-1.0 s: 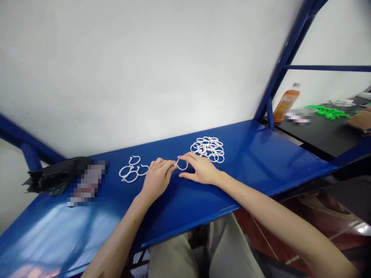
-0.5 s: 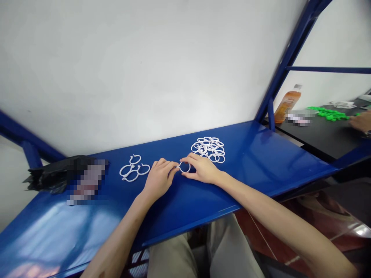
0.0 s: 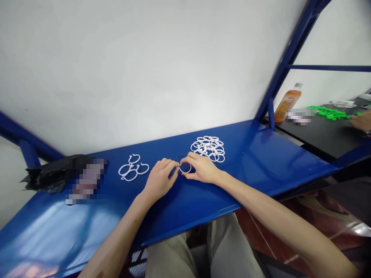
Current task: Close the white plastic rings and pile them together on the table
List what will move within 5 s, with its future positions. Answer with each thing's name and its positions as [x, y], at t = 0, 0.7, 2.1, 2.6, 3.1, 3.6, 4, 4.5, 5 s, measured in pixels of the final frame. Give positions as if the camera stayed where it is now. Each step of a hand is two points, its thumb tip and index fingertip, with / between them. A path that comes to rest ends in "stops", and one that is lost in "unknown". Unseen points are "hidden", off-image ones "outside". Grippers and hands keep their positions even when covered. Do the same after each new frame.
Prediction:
white plastic ring: hidden hidden [176, 166] [180, 168] [189, 157] hidden hidden hidden hidden
white plastic ring: [143, 168] [143, 168] [143, 168] [143, 168] [143, 168] [166, 165] [168, 164] [176, 165] [178, 166]
left hand: [177, 169]/[179, 169] [163, 167]/[168, 159] [178, 165]/[177, 158] [175, 166]/[179, 170] [174, 164]/[173, 159] [169, 167]/[171, 161] [172, 166]/[165, 156] [182, 170]/[178, 157] [177, 164]/[178, 165]
right hand: [183, 173]/[181, 163] [195, 151]/[196, 142] [184, 170]/[183, 168] [184, 168]/[183, 170] [192, 153]/[189, 153] [216, 137]/[215, 135] [203, 144]/[201, 144] [183, 166]/[183, 165] [184, 165]/[182, 166]

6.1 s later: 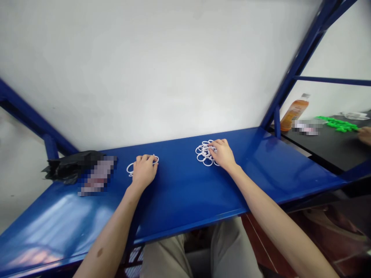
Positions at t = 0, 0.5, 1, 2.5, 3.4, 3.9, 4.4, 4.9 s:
white plastic ring: [154, 160] [167, 162] [186, 162] hidden hidden hidden hidden hidden
white plastic ring: [132, 168] [132, 168] [132, 168] hidden [185, 168] [186, 181] [197, 160] hidden
white plastic ring: [139, 172] [139, 172] [139, 172] [139, 172] [139, 172] [139, 172] [139, 172] [168, 166]
left hand: [157, 162]/[157, 161] [169, 164]/[165, 164] [185, 168]/[183, 160] [145, 164]/[142, 162] [180, 162]/[180, 159] [185, 172]/[183, 172] [174, 162]/[173, 160] [174, 168]/[174, 165]
right hand: [210, 148]/[208, 146] [191, 165]/[190, 165] [191, 162]/[190, 162] [216, 148]/[216, 147] [189, 166]/[187, 161] [188, 172]/[186, 176] [200, 156]/[197, 157] [219, 145]/[219, 147]

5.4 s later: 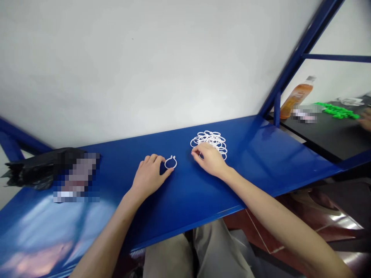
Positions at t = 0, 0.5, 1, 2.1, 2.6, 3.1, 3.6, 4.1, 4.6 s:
white plastic ring: [170, 163] [174, 163] [181, 166] [182, 172] hidden hidden hidden hidden hidden
left hand: [171, 168]/[165, 162] [178, 169]/[172, 162] [175, 162]/[175, 166] [178, 165]/[178, 168] [173, 167]/[174, 162] [173, 167]/[174, 163] [172, 167]/[174, 164] [172, 167]/[174, 163] [179, 167]/[175, 157]
right hand: [193, 153]/[192, 154] [182, 166]/[181, 167] [185, 162]/[180, 160] [182, 167]/[182, 168] [205, 142]/[205, 142] [205, 143]/[205, 144] [194, 149]/[200, 137] [196, 151]/[204, 137] [194, 153]/[201, 138]

